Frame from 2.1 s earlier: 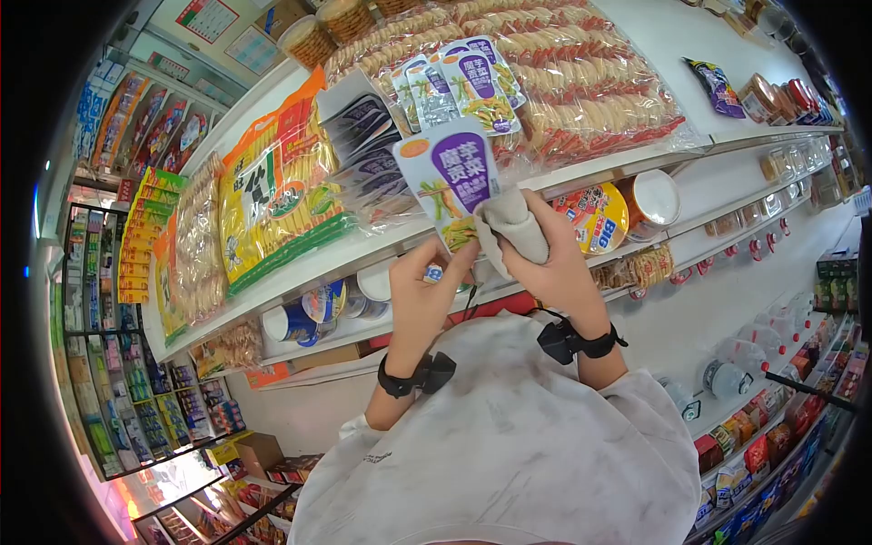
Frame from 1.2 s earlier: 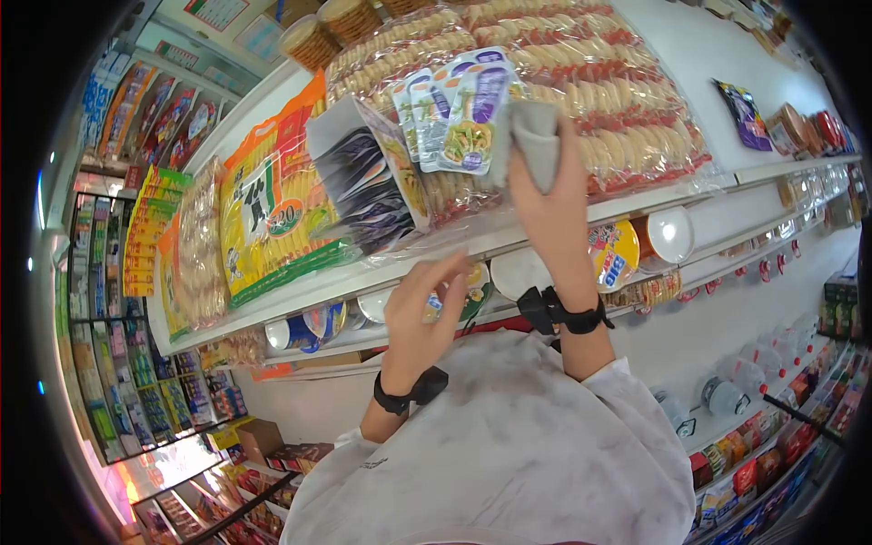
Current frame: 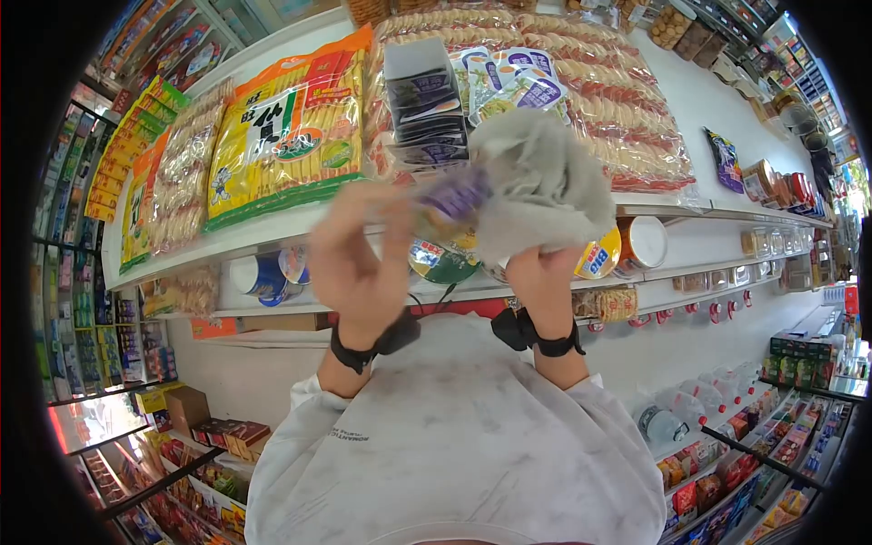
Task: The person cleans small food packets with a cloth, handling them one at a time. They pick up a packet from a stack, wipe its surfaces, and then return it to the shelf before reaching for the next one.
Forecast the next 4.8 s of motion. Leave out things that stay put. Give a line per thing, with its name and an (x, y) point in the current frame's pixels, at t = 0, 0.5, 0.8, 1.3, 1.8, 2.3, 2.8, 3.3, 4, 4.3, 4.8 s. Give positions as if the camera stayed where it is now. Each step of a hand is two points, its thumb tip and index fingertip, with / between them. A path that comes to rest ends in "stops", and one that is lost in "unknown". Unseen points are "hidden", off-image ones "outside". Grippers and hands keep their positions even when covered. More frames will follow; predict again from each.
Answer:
grey cleaning cloth: (542, 184) (409, 264) (475, 217) (466, 285) (471, 270) (512, 250) (500, 229) (472, 245) (476, 251) (534, 219) (578, 229)
purple and white snack packet: (452, 202) (387, 204) (430, 203) (438, 210) (486, 173) (500, 245) (505, 185) (431, 251) (413, 205) (434, 178) (529, 213)
left hand: (415, 216)/(382, 206) (325, 195)/(329, 185) (383, 199)/(347, 177) (400, 286)/(382, 145) (429, 274)/(439, 179) (414, 316)/(468, 234) (456, 245)/(417, 175) (352, 258)/(402, 202) (404, 224)/(405, 206) (436, 226)/(430, 199) (518, 268)/(499, 264)
right hand: (499, 220)/(514, 164) (396, 272)/(391, 233) (454, 234)/(461, 199) (430, 311)/(422, 234) (447, 316)/(435, 197) (482, 278)/(486, 228) (468, 231)/(477, 186) (455, 256)/(449, 197) (443, 258)/(449, 230) (527, 214)/(533, 204) (544, 222)/(558, 210)

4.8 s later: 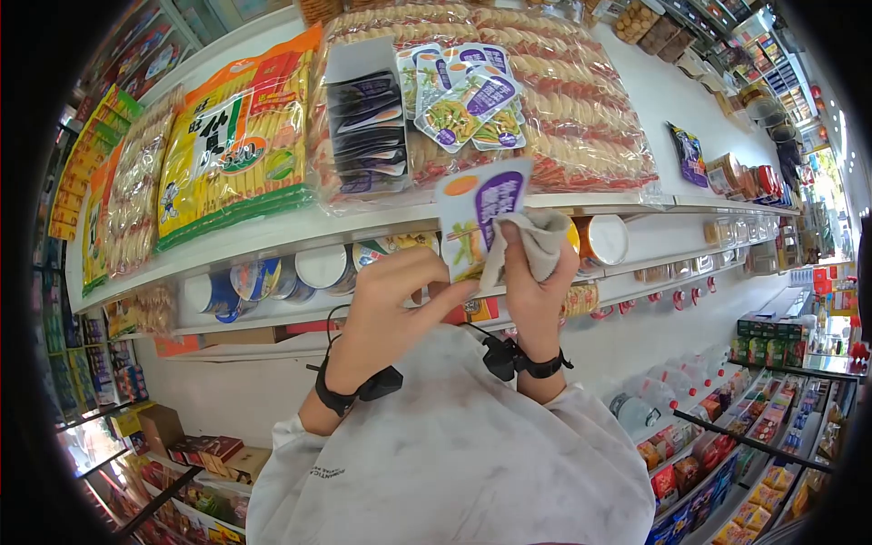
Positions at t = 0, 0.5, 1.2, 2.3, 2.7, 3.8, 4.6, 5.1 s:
grey cleaning cloth: (531, 243) (557, 181) (505, 172) (440, 184) (504, 191) (382, 295) (489, 202) (446, 232)
purple and white snack packet: (481, 218) (523, 126) (440, 112) stops
purple and white snack packet: hidden hidden hidden (364, 138) (364, 144) (328, 233) (396, 201) (423, 199)
left hand: (467, 287)/(446, 284) (499, 234)/(522, 186) (383, 217)/(307, 170) (344, 158)/(315, 126) (346, 157)/(325, 147) (288, 214)/(285, 214) (379, 231)/(376, 216) (389, 231)/(381, 221)
right hand: (494, 236)/(510, 222) (536, 170)/(542, 164) (491, 180)/(504, 130) (437, 194)/(439, 156) (503, 208)/(512, 182) (361, 299)/(359, 270) (479, 211)/(484, 188) (412, 236)/(426, 207)

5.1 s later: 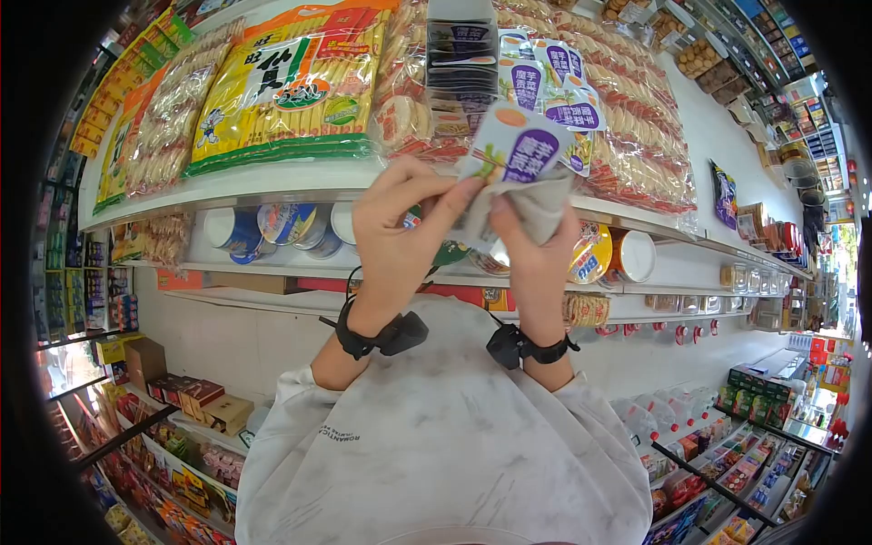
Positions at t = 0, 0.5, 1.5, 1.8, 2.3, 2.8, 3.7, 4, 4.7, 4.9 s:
grey cleaning cloth: (525, 207) (517, 219) (562, 206) (551, 211) (576, 212) (461, 235) (584, 198) (603, 214) (629, 208) (588, 210)
purple and white snack packet: (511, 170) (499, 181) (510, 176) (516, 183) (550, 178) (474, 149) (548, 214) (557, 214) (554, 128) (574, 130)
left hand: (471, 192)/(466, 180) (499, 213)/(468, 150) (506, 241)/(509, 212) (486, 222)/(479, 194) (495, 226)/(481, 196) (436, 175)/(430, 170) (504, 249)/(497, 240) (513, 248)/(507, 242) (533, 188)/(525, 190) (552, 186)/(548, 173)
right hand: (493, 202)/(508, 179) (499, 220)/(511, 174) (527, 206)/(541, 188) (518, 206)/(530, 182) (550, 198)/(561, 179) (446, 230)/(449, 196) (570, 190)/(588, 178) (594, 204)/(604, 190) (657, 208)/(644, 192) (586, 198)/(586, 181)

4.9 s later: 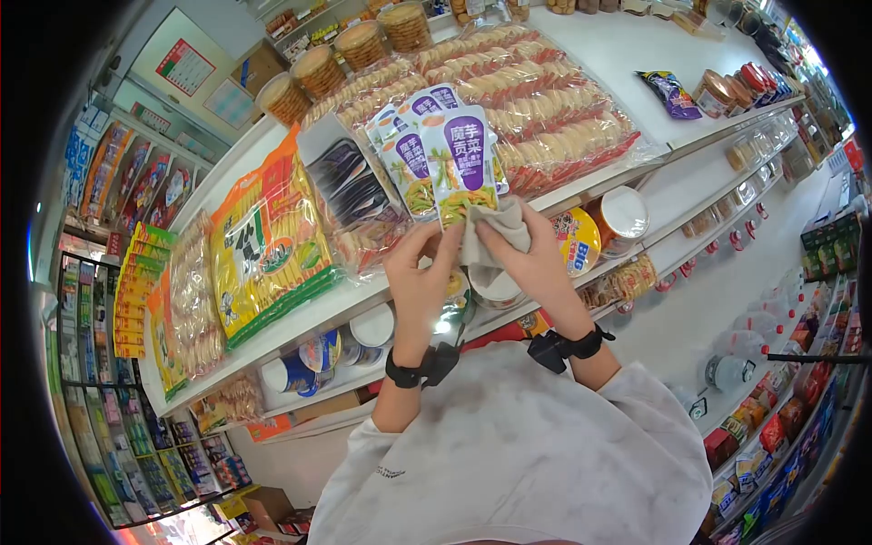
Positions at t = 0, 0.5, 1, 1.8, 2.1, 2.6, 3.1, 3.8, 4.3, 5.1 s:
grey cleaning cloth: (496, 232) (477, 146) (471, 184) (448, 254) (449, 253) (447, 256) (470, 248) (475, 198) (410, 297) (435, 274)
purple and white snack packet: (411, 168) (411, 168) (411, 168) (429, 195) (428, 197) (425, 201) (422, 200) (460, 142) stops
purple and white snack packet: (461, 166) (450, 126) (428, 121) stops
purple and white snack packet: hidden hidden hidden hidden hidden (360, 217) (308, 282) (385, 297) (386, 280) (336, 312)
left hand: (458, 232)/(451, 223) (389, 255)/(381, 243) (352, 240)/(335, 235) (347, 242)/(331, 240) (349, 243)/(336, 237) (332, 238)/(323, 236) (266, 299)/(258, 290) (344, 277)/(360, 266) (352, 292)/(348, 279) (309, 308)/(326, 271)
right hand: (483, 226)/(482, 208) (468, 137)/(476, 124) (463, 193)/(467, 161) (455, 267)/(413, 237) (463, 277)/(426, 259) (461, 271)/(440, 251) (463, 254)/(463, 232) (456, 199)/(467, 161) (392, 310)/(386, 280) (429, 305)/(404, 231)

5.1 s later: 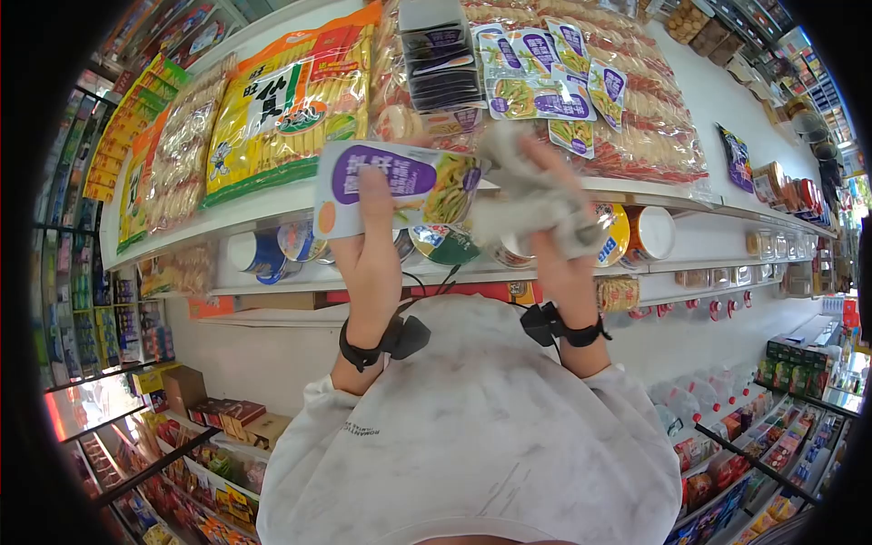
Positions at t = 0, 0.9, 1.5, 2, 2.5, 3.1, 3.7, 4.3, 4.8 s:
grey cleaning cloth: (534, 198) (527, 209) (597, 206) (508, 238) (501, 220) (502, 220) (575, 198) (592, 201) (513, 224)
purple and white snack packet: (398, 189) (506, 168) (549, 188) (457, 171) (441, 163) (422, 159) (532, 175) (510, 196) (459, 221)
left hand: (372, 168)/(403, 138) (485, 197)/(472, 171) (511, 223)/(511, 184) (488, 216)/(484, 180) (448, 183)/(445, 161) (436, 179)/(423, 158) (501, 216)/(490, 201) (470, 215)/(463, 196) (465, 207)/(454, 194)
right hand: (507, 227)/(524, 137) (502, 217)/(519, 165) (587, 183)/(588, 155) (491, 233)/(481, 164) (491, 223)/(492, 205) (489, 219)/(490, 195) (558, 177)/(563, 162) (573, 177)/(582, 161) (516, 236)/(500, 191)

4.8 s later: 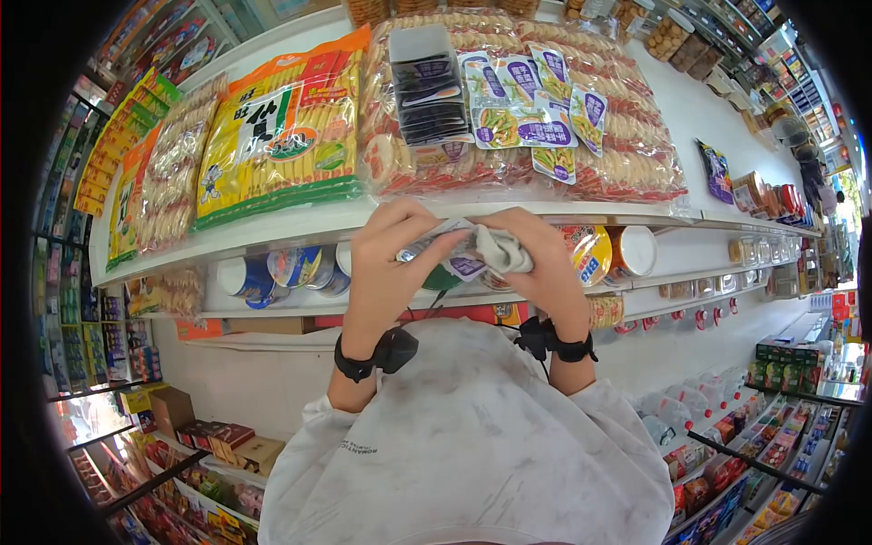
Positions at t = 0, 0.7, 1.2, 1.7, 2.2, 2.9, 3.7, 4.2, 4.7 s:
grey cleaning cloth: (499, 252) (495, 235) (491, 242) (573, 213) (537, 220) (547, 200) (528, 130) (574, 154) (543, 196)
purple and white snack packet: (447, 249) (465, 251) (449, 247) (485, 253) (517, 189) (495, 128) (490, 67) stops
purple and white snack packet: hidden hidden hidden hidden hidden hidden hidden (440, 133) (483, 223)
left hand: (453, 237)/(443, 226) (472, 245)/(470, 233) (432, 225)/(428, 207) (440, 243)/(426, 244) (484, 238)/(466, 229) (489, 201)/(484, 176) (436, 182)/(442, 157) (425, 144)/(414, 122) (473, 192)/(460, 186)
right hand: (502, 263)/(486, 221) (482, 239)/(487, 204) (466, 262)/(475, 235) (555, 209)/(565, 187) (534, 200)/(531, 185) (544, 193)/(547, 169) (537, 100)/(539, 102) (598, 170)/(607, 148) (510, 189)/(523, 163)

